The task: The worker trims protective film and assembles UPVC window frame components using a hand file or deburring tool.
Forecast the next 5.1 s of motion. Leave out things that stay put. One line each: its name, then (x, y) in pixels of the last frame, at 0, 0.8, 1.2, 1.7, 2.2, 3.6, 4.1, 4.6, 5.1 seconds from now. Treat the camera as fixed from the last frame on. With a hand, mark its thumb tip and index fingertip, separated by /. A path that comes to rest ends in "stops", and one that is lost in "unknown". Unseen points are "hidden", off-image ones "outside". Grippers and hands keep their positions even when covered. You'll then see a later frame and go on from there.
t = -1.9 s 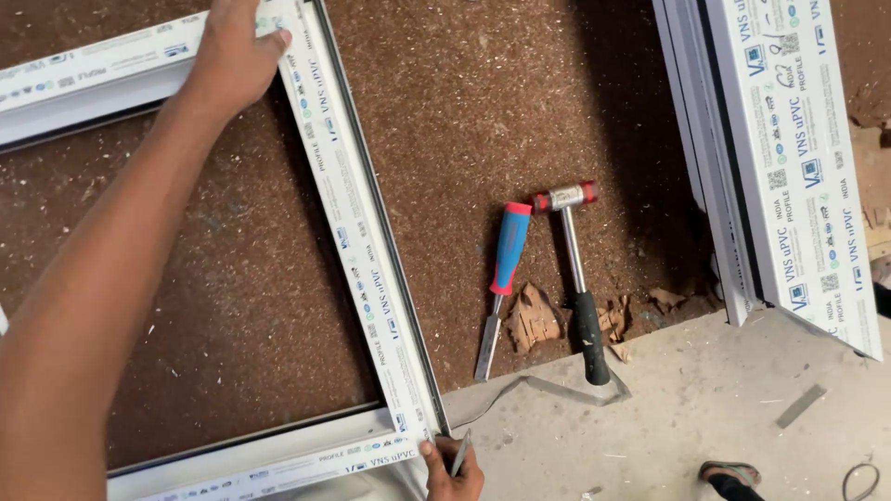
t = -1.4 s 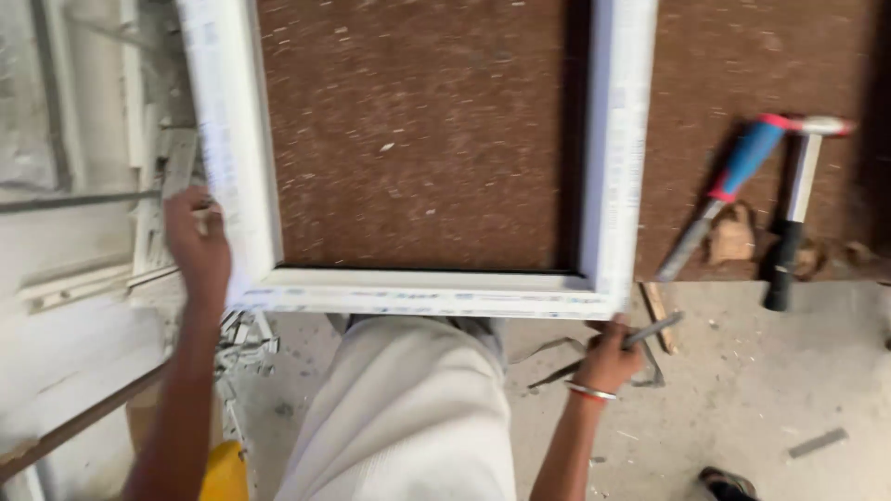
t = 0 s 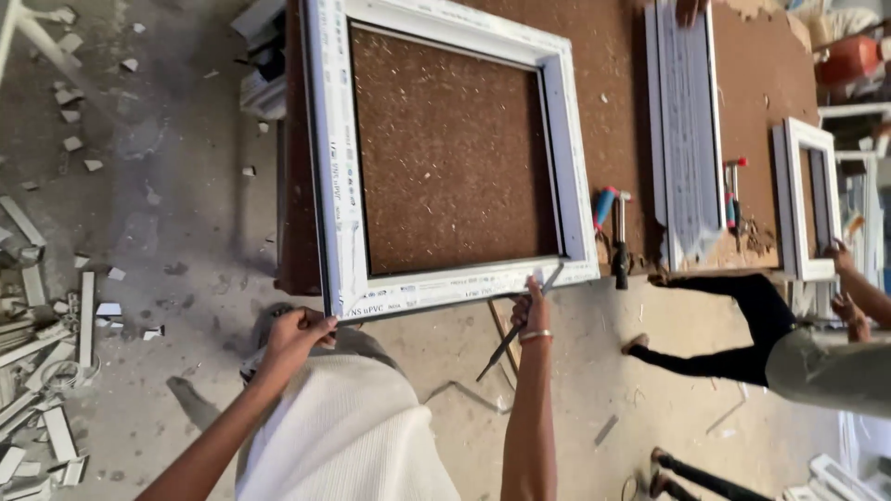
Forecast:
white uPVC window frame: (452, 160) (454, 149) (419, 131) (443, 129) (450, 167) (497, 247) (478, 248) (477, 251) (483, 268)
flat metal hand file: (518, 326) (456, 321) (378, 347) (465, 330) (404, 410) (409, 394) (431, 372) (442, 361) (442, 358)
left hand: (328, 320)/(325, 324) (368, 163)/(367, 149) (320, 151)/(306, 149) (358, 198)/(345, 199) (393, 202)/(383, 202) (485, 309)/(503, 286) (476, 303)/(489, 279) (476, 301)/(493, 282) (477, 301)/(502, 287)
right hand: (534, 279)/(528, 291) (450, 298)/(450, 302) (383, 307)/(419, 320) (458, 302)/(477, 315) (418, 402)/(435, 406) (411, 396)/(423, 382) (426, 376)/(442, 366) (438, 365)/(454, 355) (434, 363)/(450, 353)

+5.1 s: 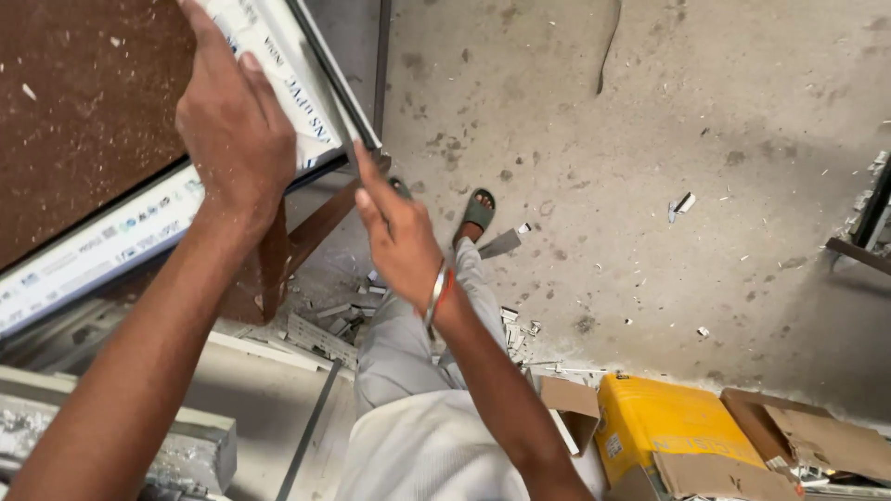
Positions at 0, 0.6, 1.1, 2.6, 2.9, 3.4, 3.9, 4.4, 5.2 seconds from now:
white uPVC window frame: (104, 84) (118, 78) (95, 80) (87, 72) (91, 84) (56, 91) outside outside outside
flat metal hand file: (362, 170) (376, 223) (370, 186) (370, 205) (361, 175) (394, 323) (397, 357) (241, 385) (215, 247)
left hand: (235, 69)/outside (237, 74)/(181, 15) (245, 66)/outside (229, 79)/(174, 14) (243, 58)/outside (242, 53)/outside (282, 103)/(268, 72) (336, 143)/(340, 144) (177, 201)/(205, 165)
right hand: (359, 196)/(362, 141) (375, 241)/(377, 182) (370, 207)/(370, 155) (367, 231)/(371, 175) (367, 212)/(366, 159) (375, 326)/(371, 286) (408, 347)/(408, 311) (249, 382)/(244, 349) (209, 248)/(265, 213)

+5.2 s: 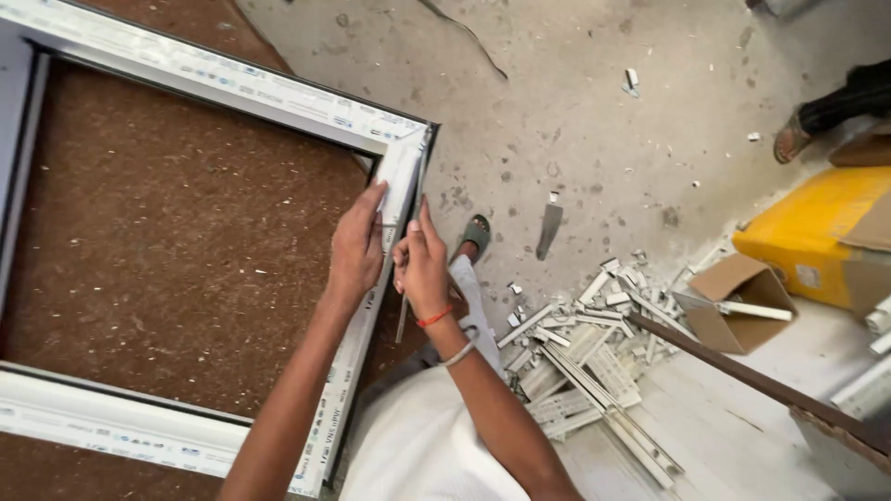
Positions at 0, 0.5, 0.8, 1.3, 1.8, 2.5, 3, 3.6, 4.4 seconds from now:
white uPVC window frame: (188, 237) (168, 239) (168, 234) (173, 232) (173, 241) (167, 250) (174, 243) (187, 234) (205, 223)
flat metal hand file: (414, 234) (397, 226) (394, 224) (394, 219) (393, 213) (397, 199) (396, 223) (395, 225) (402, 203)
left hand: (378, 224)/(379, 188) (359, 214)/(363, 186) (363, 215)/(364, 188) (361, 215)/(361, 189) (360, 210)/(359, 185) (361, 214)/(356, 191) (368, 210)/(360, 185) (358, 202)/(356, 178) (350, 205)/(350, 182)
right hand: (414, 226)/(421, 197) (395, 217)/(406, 183) (392, 216)/(402, 182) (388, 212)/(403, 176) (383, 217)/(407, 170) (390, 204)/(409, 154) (400, 202)/(427, 160) (394, 215)/(415, 167) (402, 214)/(426, 163)

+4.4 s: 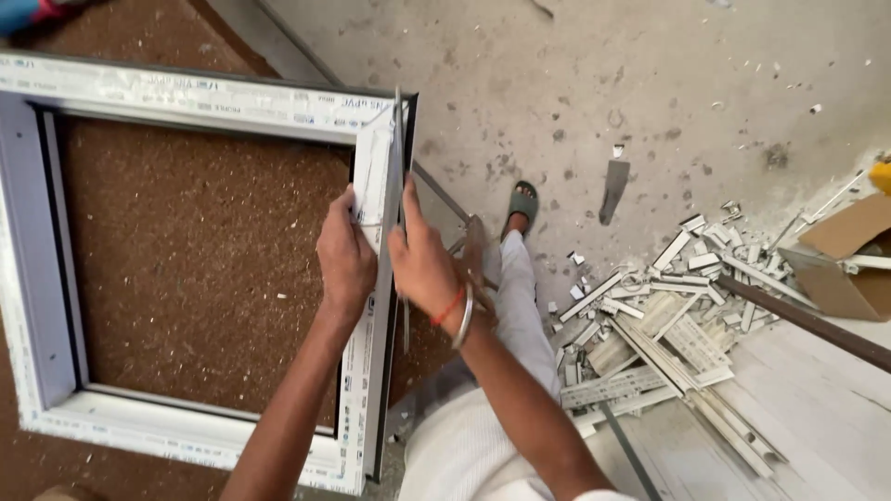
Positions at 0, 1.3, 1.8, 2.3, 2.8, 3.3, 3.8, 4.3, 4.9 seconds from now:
white uPVC window frame: (202, 264) (199, 264) (204, 252) (208, 272) (209, 253) (211, 254) (206, 244) (213, 261) (233, 246)
flat metal hand file: (400, 216) (397, 231) (392, 196) (390, 238) (390, 228) (387, 228) (386, 151) (390, 191) (390, 175)
right hand: (402, 228)/(421, 165) (394, 232)/(414, 167) (390, 235)/(412, 169) (379, 250)/(402, 188) (385, 238)/(408, 176) (380, 253)/(399, 190) (378, 216)/(404, 154) stops

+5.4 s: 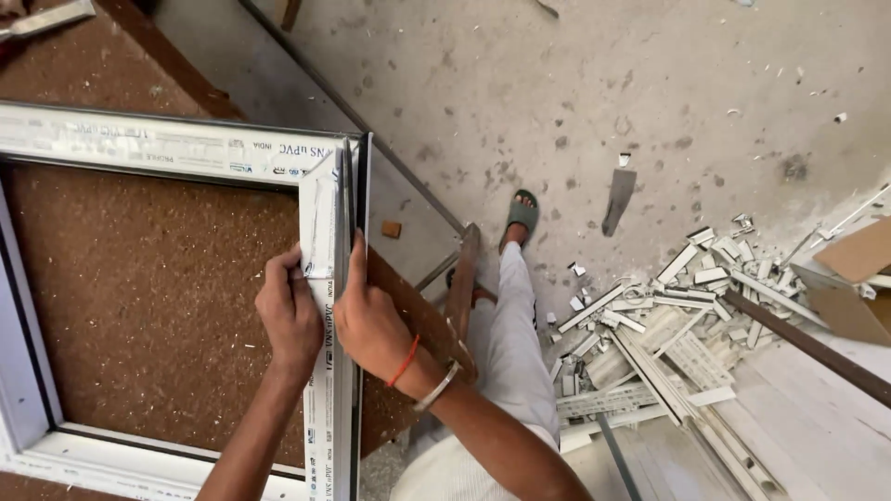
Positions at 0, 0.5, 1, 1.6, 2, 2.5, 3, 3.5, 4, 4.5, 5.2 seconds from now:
white uPVC window frame: (160, 306) (138, 314) (122, 334) (86, 291) (103, 187) (102, 226) (119, 318) (178, 334) (205, 335) (207, 334) (194, 278)
flat metal hand file: (345, 271) (347, 255) (350, 206) (451, 274) (487, 133) (434, 152) (374, 151) (383, 148) (399, 150) (403, 152) (637, 166)
left hand: (293, 259)/(299, 243) (289, 265)/(293, 248) (286, 261)/(287, 242) (287, 242)/(276, 220) (334, 141)/(323, 128) (274, 144)/(253, 134) (263, 158)/(223, 131) (271, 166)/(228, 131) (267, 166)/(221, 133) (264, 165)/(218, 134) (317, 149)/(321, 147)
right hand: (341, 286)/(365, 219) (344, 296)/(362, 228) (341, 237)/(360, 166) (463, 288)/(434, 229) (505, 169)/(470, 94) (460, 164)/(428, 140) (381, 159)/(359, 136) (389, 155)/(366, 136) (396, 157)/(375, 137) (407, 159)/(385, 141) (631, 168)/(602, 148)

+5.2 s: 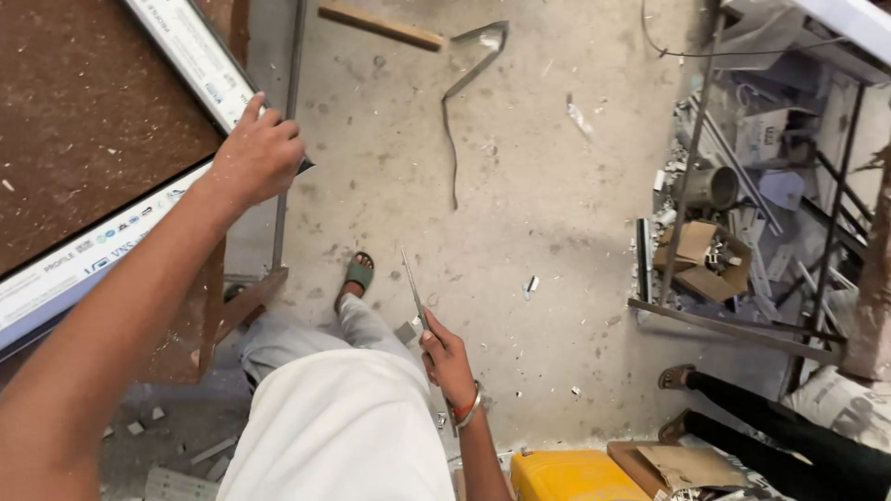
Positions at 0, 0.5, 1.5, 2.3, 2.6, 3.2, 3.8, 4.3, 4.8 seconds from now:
white uPVC window frame: (84, 118) outside outside outside outside outside outside (73, 271) (83, 283)
flat metal hand file: (427, 334) (408, 368) (332, 370) (264, 337) (269, 342) (316, 330) (305, 365) (318, 356) (301, 334)
left hand: (284, 153)/(287, 155) (274, 228)/(268, 228) (254, 292)/(253, 292) (249, 291)/(251, 291) (246, 293)/(246, 292) (205, 243)/(206, 240) (216, 250)/(185, 226) (202, 244)/(168, 220) (206, 239)/(194, 253)
right hand: (425, 333)/(421, 310) (401, 358)/(405, 328) (323, 366)/(332, 361) (269, 353)/(261, 329) (273, 360)/(272, 343) (311, 343)/(313, 324) (305, 372)/(305, 349) (317, 375)/(318, 346) (300, 349)/(305, 316)

